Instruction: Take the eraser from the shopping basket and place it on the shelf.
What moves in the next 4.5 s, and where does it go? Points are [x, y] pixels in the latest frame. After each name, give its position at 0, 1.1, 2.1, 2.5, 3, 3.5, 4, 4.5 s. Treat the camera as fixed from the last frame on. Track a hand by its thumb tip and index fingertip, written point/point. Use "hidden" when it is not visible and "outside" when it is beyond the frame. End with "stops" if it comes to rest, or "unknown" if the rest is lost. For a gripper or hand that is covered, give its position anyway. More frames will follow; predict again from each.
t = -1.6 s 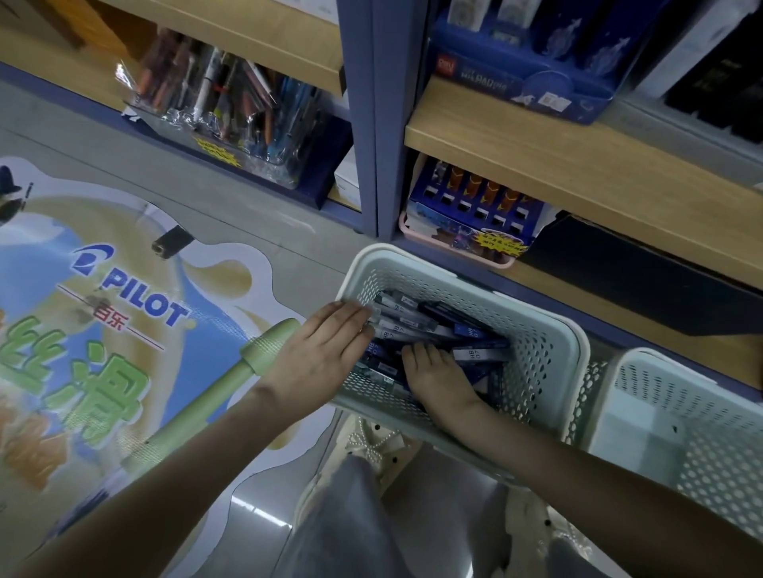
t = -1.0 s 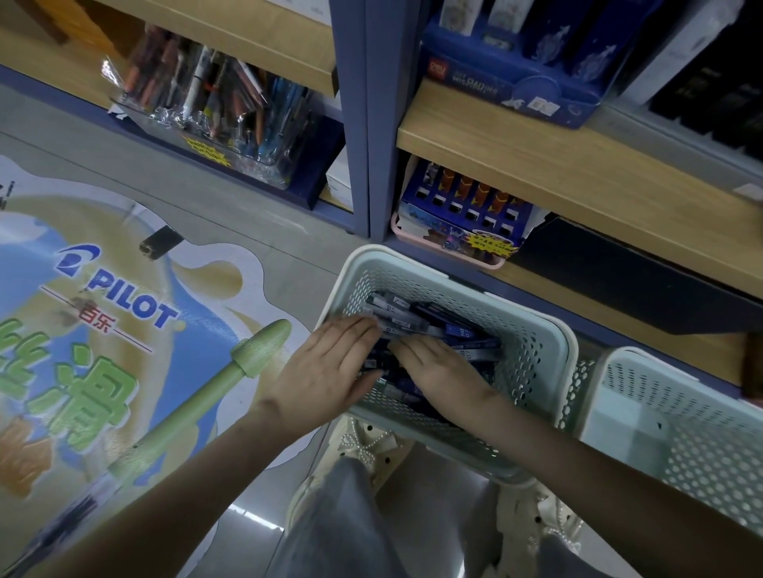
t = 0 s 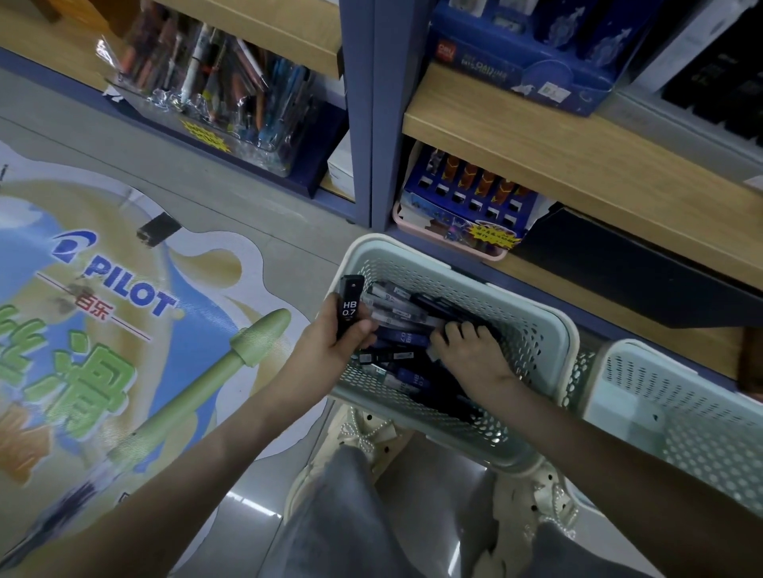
black HB 0.7 lead case: [349, 306] [300, 317] [356, 293] [408, 231] hidden hidden hidden hidden
white HB 0.7 lead case: hidden [320, 305] [379, 284] [439, 214] hidden hidden hidden hidden
black HB 0.7 lead case: hidden hidden [405, 285] [515, 253] hidden hidden hidden hidden
left hand: [368, 321]/[368, 316] [323, 326]/[325, 317] [388, 295]/[390, 274] [471, 297]/[488, 253] unknown
right hand: [448, 339]/[456, 351] [406, 381]/[389, 330] [393, 297]/[387, 277] [468, 255]/[448, 236] unknown

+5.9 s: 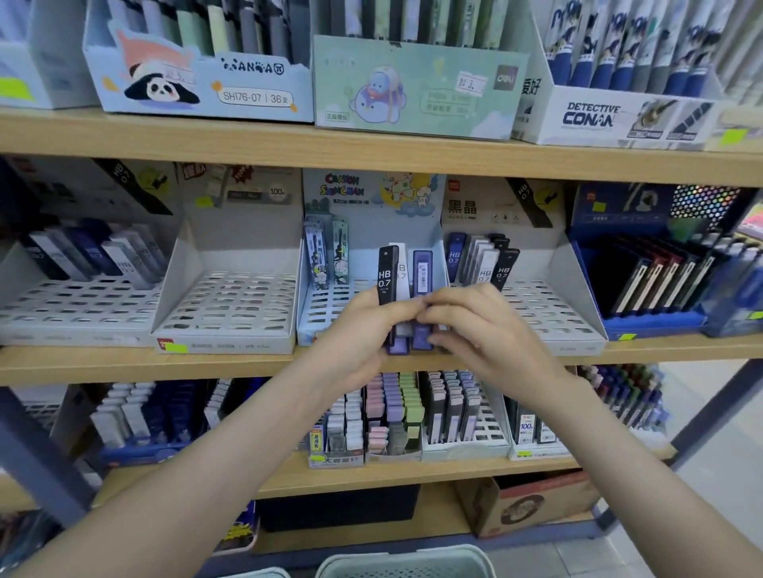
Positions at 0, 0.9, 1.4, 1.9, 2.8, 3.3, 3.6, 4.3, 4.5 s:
black HB 0.7 lead case: [386, 282] [391, 273] [368, 263] [363, 260] [370, 256] [374, 260] [392, 267] [396, 284] [394, 280]
white HB 0.7 lead case: [402, 280] [406, 269] [384, 262] [379, 256] [389, 252] [390, 253] [410, 258] [516, 262] [506, 274]
blue HB 0.7 lead case: [422, 298] [462, 270] [487, 255] [468, 256] [463, 260] stops
blue HB 0.7 lead case: [398, 334] [408, 322] [383, 312] [378, 307] [384, 305] [384, 309] [393, 318] [401, 310] [404, 302]
left hand: [427, 304]/[435, 294] [435, 290]/[442, 290] [407, 278]/[409, 273] [402, 274]/[406, 266] [407, 272]/[411, 262] [410, 275]/[416, 264] [428, 286]/[434, 284] [422, 303]/[426, 300] [422, 298]/[429, 291]
right hand: [429, 330]/[419, 309] [476, 256]/[479, 246] [498, 229]/[505, 221] [479, 229]/[469, 224] [468, 230]/[461, 230] [469, 234]/[459, 231] [443, 240]/[438, 227] [529, 251]/[538, 238] [517, 262]/[522, 253]

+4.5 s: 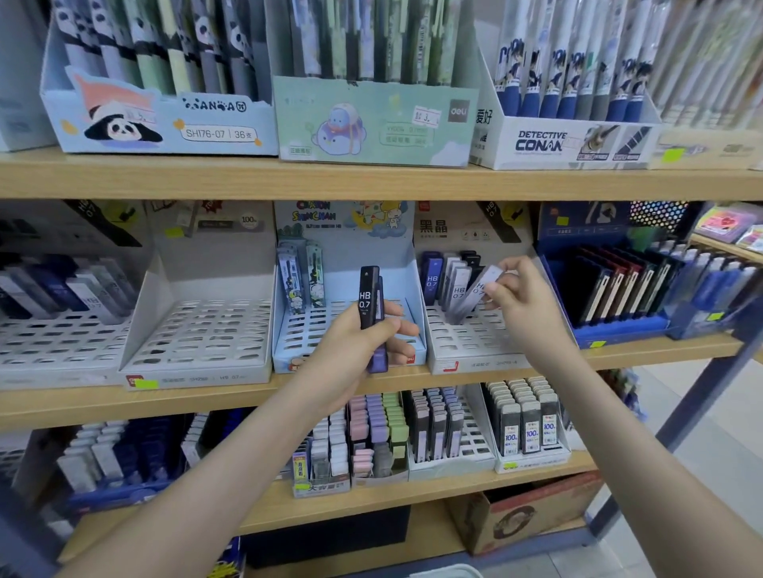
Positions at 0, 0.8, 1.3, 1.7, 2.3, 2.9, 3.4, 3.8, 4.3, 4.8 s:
black HB 0.7 lead case: [368, 303] [382, 304] [383, 306] [370, 299] [379, 300] [353, 283] [352, 281] [361, 281] [418, 298] [507, 288]
blue HB 0.7 lead case: [379, 324] [392, 325] [430, 301] [410, 314] [416, 302] [447, 271] [438, 283] [432, 284] [433, 279] [434, 274]
left hand: [397, 319]/[403, 312] [411, 322]/[420, 312] [418, 325]/[429, 314] [408, 312]/[419, 314] [397, 328]/[397, 322] [374, 286]/[377, 304] [376, 292]/[376, 302] [380, 287]/[387, 305] [428, 303]/[424, 313] [465, 333]/[465, 290]
right hand: [487, 279]/[492, 270] [485, 284]/[468, 264] [443, 290]/[442, 281] [419, 313]/[405, 297] [422, 278]/[425, 237] [451, 251]/[443, 238] [438, 263]/[430, 257] [440, 265]/[424, 249] [418, 285]/[413, 273] [515, 266]/[532, 255]

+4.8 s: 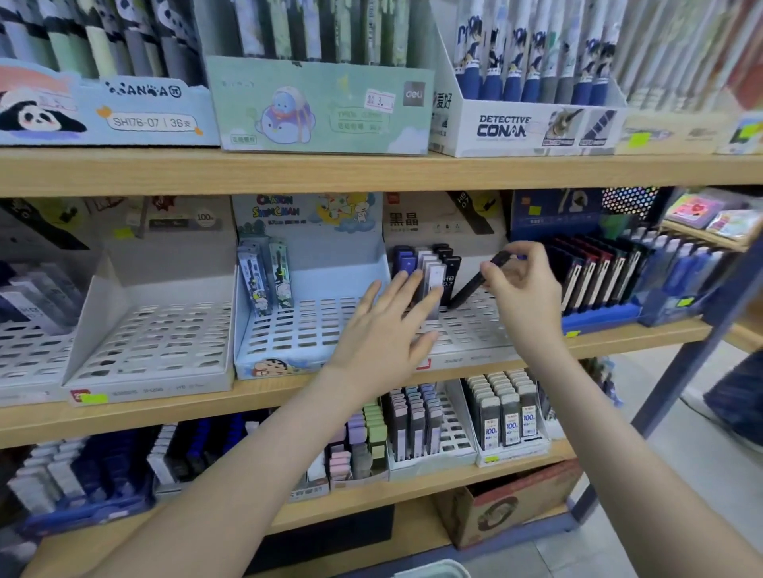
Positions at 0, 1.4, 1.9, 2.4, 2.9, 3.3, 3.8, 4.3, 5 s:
black HB 0.7 lead case: [477, 281] [464, 277] [451, 283] stops
left hand: [437, 329]/[437, 284] [432, 326]/[435, 261] [431, 327]/[434, 262] [434, 320]/[435, 255] [364, 348]/[368, 294] [358, 339]/[363, 280] [419, 303]/[434, 248] [416, 304]/[429, 254] [410, 312]/[433, 260]
right hand: [486, 258]/[503, 246] [464, 259]/[479, 237] [443, 281]/[450, 256] [458, 292]/[450, 246] [401, 324]/[396, 272] [464, 319]/[459, 263] [447, 288]/[449, 257] [440, 291]/[441, 248] [457, 295]/[452, 240]

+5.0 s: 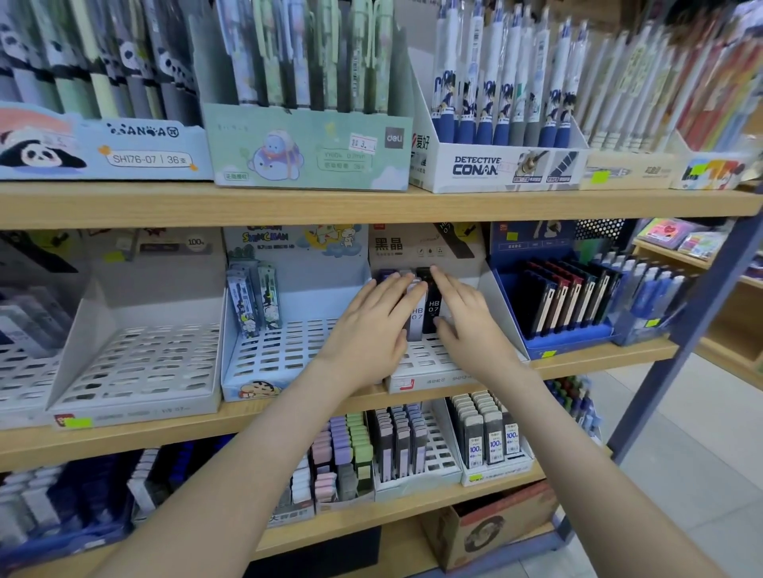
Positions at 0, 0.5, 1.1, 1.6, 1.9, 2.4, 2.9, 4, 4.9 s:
left hand: [394, 333]/[416, 283] [399, 331]/[412, 280] outside outside outside outside outside outside outside
right hand: [439, 317]/[434, 265] [446, 317]/[445, 268] outside outside outside outside outside outside outside

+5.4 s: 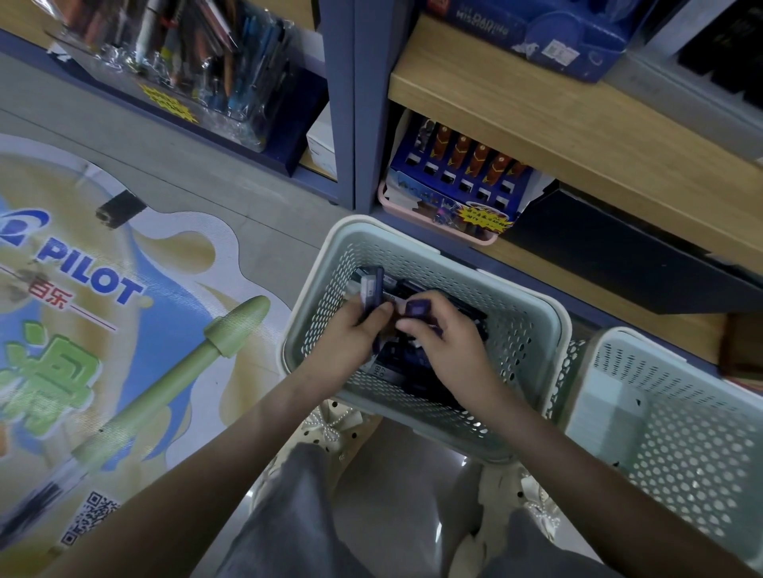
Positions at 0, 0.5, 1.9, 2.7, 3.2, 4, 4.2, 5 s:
bunch of blue and grey lead cases: [372, 298] [366, 313] [398, 246] hidden hidden hidden hidden hidden
left hand: [388, 302]/[396, 311] [389, 319]/[394, 300] [448, 262]/[446, 238] unknown
right hand: [396, 321]/[398, 312] [383, 304]/[372, 301] [489, 280]/[487, 279] unknown

